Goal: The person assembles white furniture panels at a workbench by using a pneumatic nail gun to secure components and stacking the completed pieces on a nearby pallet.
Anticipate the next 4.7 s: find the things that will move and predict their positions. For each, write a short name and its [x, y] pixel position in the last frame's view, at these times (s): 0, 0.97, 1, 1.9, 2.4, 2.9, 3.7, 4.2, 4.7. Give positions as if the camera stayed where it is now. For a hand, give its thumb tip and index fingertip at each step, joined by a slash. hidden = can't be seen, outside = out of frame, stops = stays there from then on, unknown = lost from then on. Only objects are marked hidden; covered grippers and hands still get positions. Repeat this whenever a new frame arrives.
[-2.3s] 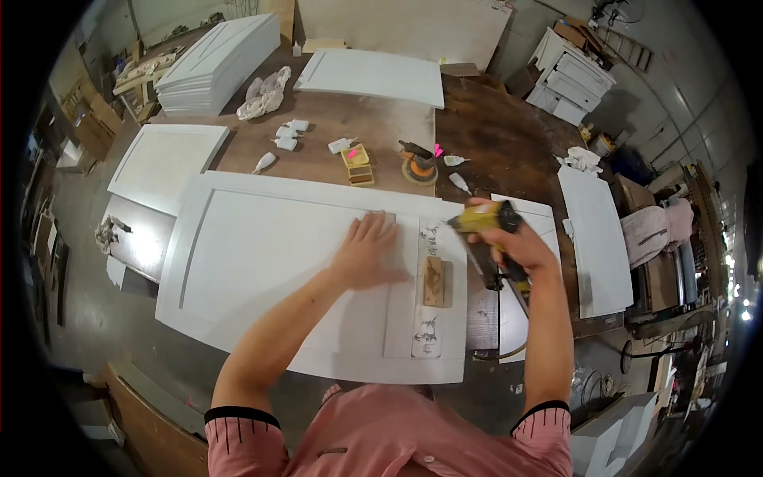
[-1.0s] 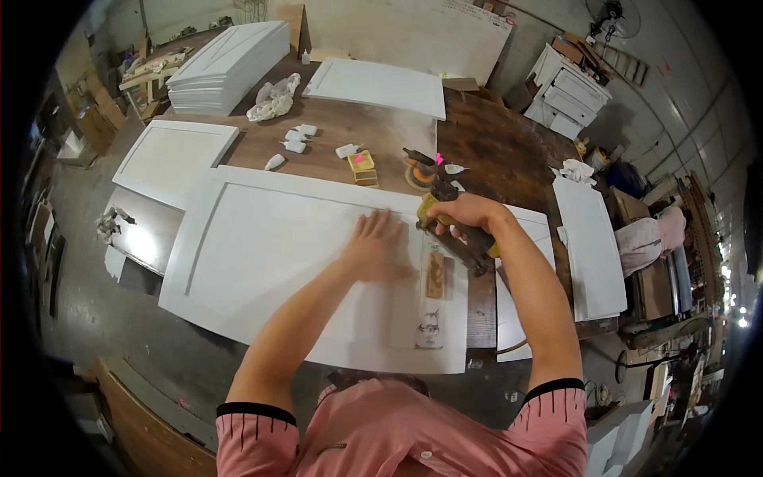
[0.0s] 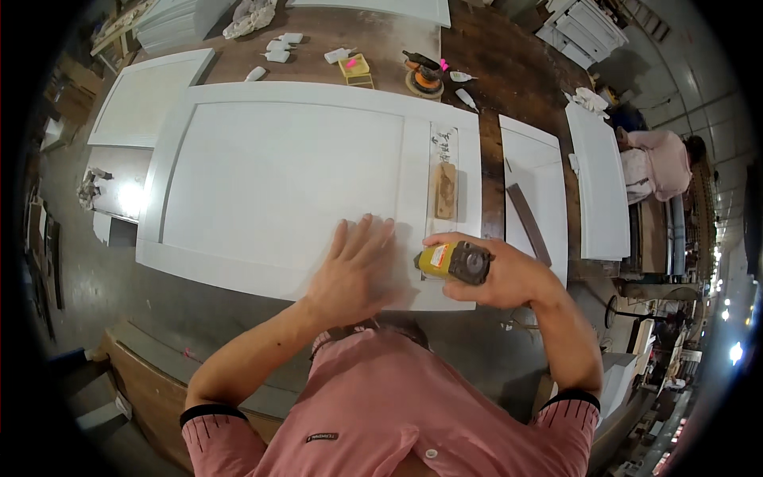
spacer jig with wooden handle: [445, 193] [445, 193] [445, 193] [548, 186] [488, 214] [493, 233] stops
white cabinet door panel: [310, 191] [310, 191] [310, 191] [310, 191] [299, 180] [274, 87] [345, 242] [501, 264] outside
left hand: [395, 292]/[395, 242] [398, 314]/[407, 269] [397, 314]/[406, 270] [404, 312]/[413, 267] [357, 302]/[364, 265] [258, 235]/[179, 184] [258, 321]/[256, 299] [285, 379]/[249, 303] [410, 461]/[441, 440]
right hand: [450, 293]/[431, 247] [464, 196]/[474, 167] [454, 196]/[464, 164] [544, 192]/[561, 168] [487, 235]/[500, 214] [554, 274]/[557, 227] [458, 347]/[466, 323] [460, 411]/[444, 393] outside/[385, 475]

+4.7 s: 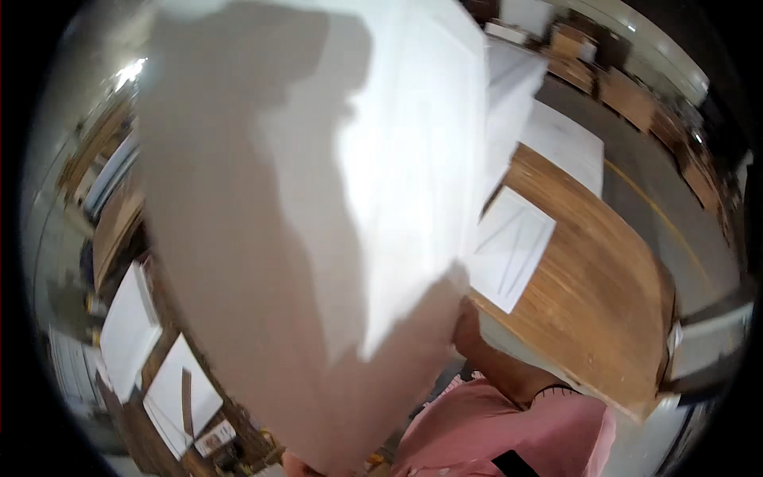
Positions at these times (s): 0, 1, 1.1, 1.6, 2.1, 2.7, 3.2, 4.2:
white cabinet door panel: [316, 221] [514, 237] [516, 231] [517, 228] [505, 228] hidden hidden hidden
left hand: [331, 464]/[305, 433] [455, 258]/[453, 251] [463, 247]/[454, 243] [476, 235]/[459, 239] [455, 316]/[448, 312] outside outside outside
right hand: [460, 302]/[443, 304] [539, 278]/[535, 287] [539, 273]/[536, 282] [533, 280]/[532, 290] [504, 329]/[500, 335] [374, 295]/[384, 299] [256, 432]/[254, 432] outside/[213, 471]

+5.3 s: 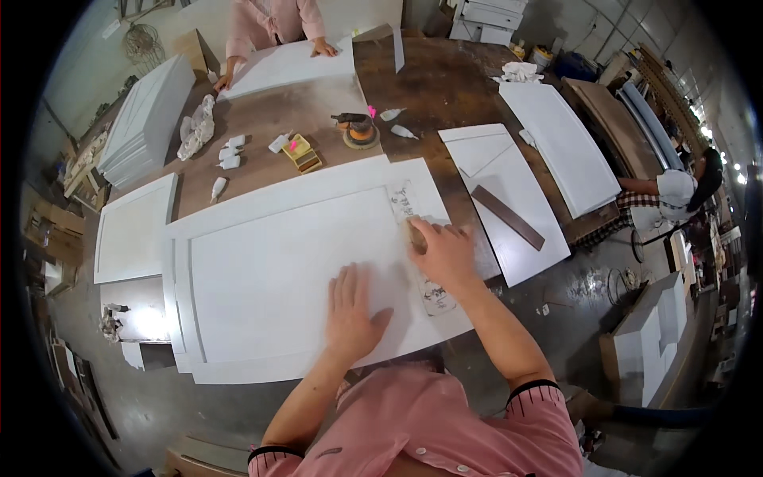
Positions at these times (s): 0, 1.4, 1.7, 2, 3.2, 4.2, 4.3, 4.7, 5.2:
spacer jig with wooden handle: [418, 243] [439, 248] [439, 248] [439, 248] [414, 241] stops
flat strip, white with brown back: [508, 217] [456, 230] [438, 281] [415, 288] [375, 260] [376, 262] [378, 262] [380, 264] hidden
left hand: [387, 310]/[364, 269] [466, 315]/[457, 292] [441, 350]/[439, 331] [441, 343]/[435, 323] [405, 263]/[374, 254] [404, 276]/[392, 248] [409, 277]/[394, 247] [412, 278]/[397, 247] [391, 252]/[378, 198]
right hand: [414, 245]/[413, 217] [487, 257]/[467, 237] [485, 210]/[433, 216] [447, 207]/[382, 236] [407, 243]/[402, 223] [420, 231]/[423, 201] [433, 222]/[440, 200] [434, 228]/[438, 207] [429, 247]/[430, 247]

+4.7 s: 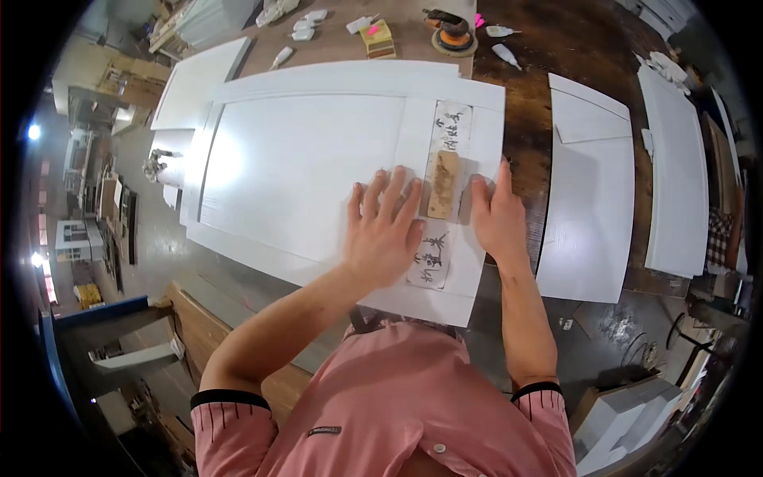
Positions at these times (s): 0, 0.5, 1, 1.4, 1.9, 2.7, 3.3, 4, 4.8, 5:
yellow pneumatic nail gun: hidden hidden hidden hidden hidden hidden hidden hidden [518, 113] [466, 111]
flat strip, white with brown back: [407, 188] hidden hidden hidden [374, 160] [378, 167] [384, 175] [401, 183] stops
left hand: [417, 225]/[416, 181] [415, 182]/[430, 112] [405, 166]/[419, 102] [410, 152]/[409, 103] [404, 160]/[410, 103] [386, 153]/[397, 100] [389, 146]/[393, 98] [399, 148]/[391, 107] [407, 154]/[402, 110] [408, 156]/[405, 111]
right hand: [478, 180]/[499, 157] [470, 197]/[474, 198] [459, 162]/[485, 142] [468, 161]/[491, 145] [470, 163]/[492, 146] [469, 161]/[490, 145] [470, 163]/[491, 148] [459, 187]/[464, 169] [512, 103]/[505, 71] [445, 97]/[443, 75]

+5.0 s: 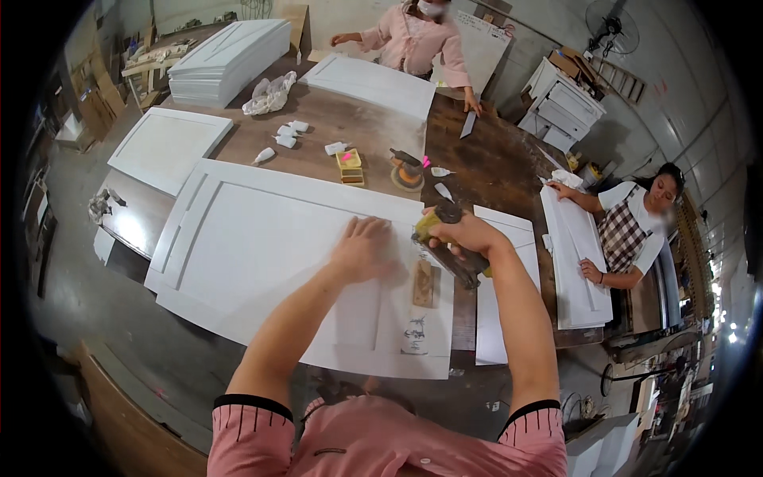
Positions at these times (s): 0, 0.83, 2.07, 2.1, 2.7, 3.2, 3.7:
yellow pneumatic nail gun: [444, 238] [433, 233] [425, 332] [422, 331] [470, 300] hidden hidden
spacer jig with wooden handle: [422, 286] [422, 286] [422, 286] [422, 286] [422, 286] [419, 286] [468, 290]
left hand: [393, 267]/[389, 235] [391, 266]/[387, 235] [379, 346]/[378, 307] [379, 346]/[377, 306] [387, 341]/[389, 307] [382, 340]/[386, 311] [378, 375]/[385, 344]
right hand: [435, 229]/[428, 213] [420, 229]/[422, 235] [417, 356]/[406, 323] [417, 355]/[405, 322] [465, 295]/[477, 277] [411, 294]/[418, 267] [469, 290]/[478, 275]

